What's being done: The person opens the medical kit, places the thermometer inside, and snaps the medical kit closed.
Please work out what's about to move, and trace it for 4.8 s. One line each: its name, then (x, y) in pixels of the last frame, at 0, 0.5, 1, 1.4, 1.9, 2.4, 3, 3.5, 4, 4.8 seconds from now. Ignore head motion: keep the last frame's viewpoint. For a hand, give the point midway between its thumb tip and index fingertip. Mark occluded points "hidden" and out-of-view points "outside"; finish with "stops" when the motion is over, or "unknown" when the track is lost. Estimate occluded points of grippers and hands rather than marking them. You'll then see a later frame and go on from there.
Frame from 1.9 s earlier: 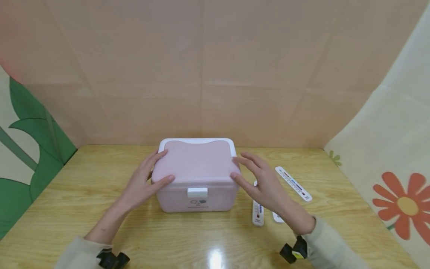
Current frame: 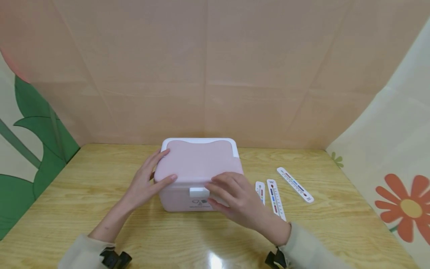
right hand: (214, 192) (209, 194) (208, 193) (208, 193) (208, 195) (209, 199) (209, 204) (208, 209) (208, 207) (216, 202)

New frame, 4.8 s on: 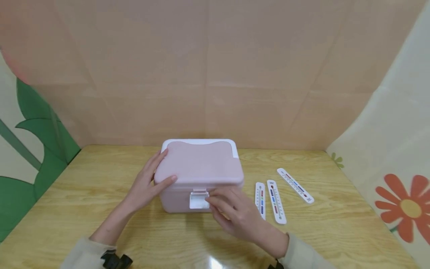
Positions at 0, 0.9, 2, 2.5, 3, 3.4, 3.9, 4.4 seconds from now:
left hand: (178, 163) (175, 163) (173, 171) (173, 173) (173, 170) (173, 166) (173, 161) (169, 157)
right hand: (216, 203) (231, 181) (240, 173) (240, 173) (240, 170) (240, 165) (242, 160) (246, 157)

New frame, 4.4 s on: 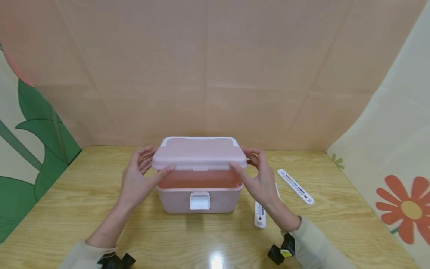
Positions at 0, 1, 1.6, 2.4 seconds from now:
left hand: (170, 158) (171, 160) (173, 156) (171, 145)
right hand: (246, 158) (248, 158) (247, 154) (248, 147)

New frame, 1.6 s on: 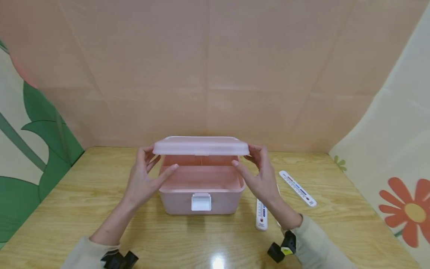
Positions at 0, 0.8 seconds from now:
left hand: (174, 157) (173, 147)

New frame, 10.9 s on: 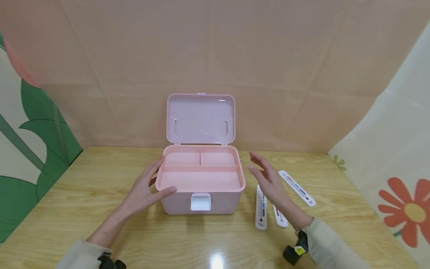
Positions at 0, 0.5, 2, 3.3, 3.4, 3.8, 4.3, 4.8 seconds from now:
right hand: (257, 160) (265, 166) (271, 183) (267, 202) (267, 204) (266, 217) (267, 207) (265, 205)

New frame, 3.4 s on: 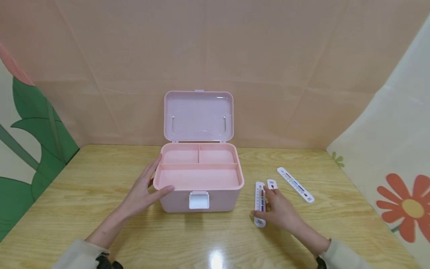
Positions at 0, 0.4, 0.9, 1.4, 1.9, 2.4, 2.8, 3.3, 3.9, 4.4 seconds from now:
white flat thermometer: (260, 203) (260, 204) (260, 203) (256, 200) (256, 199) (256, 199) (256, 199) (258, 197) (260, 192) (262, 188)
right hand: (266, 201) (265, 214) (265, 204) (264, 202) (264, 200) (263, 199) (262, 199) (266, 199) (269, 195) (270, 191)

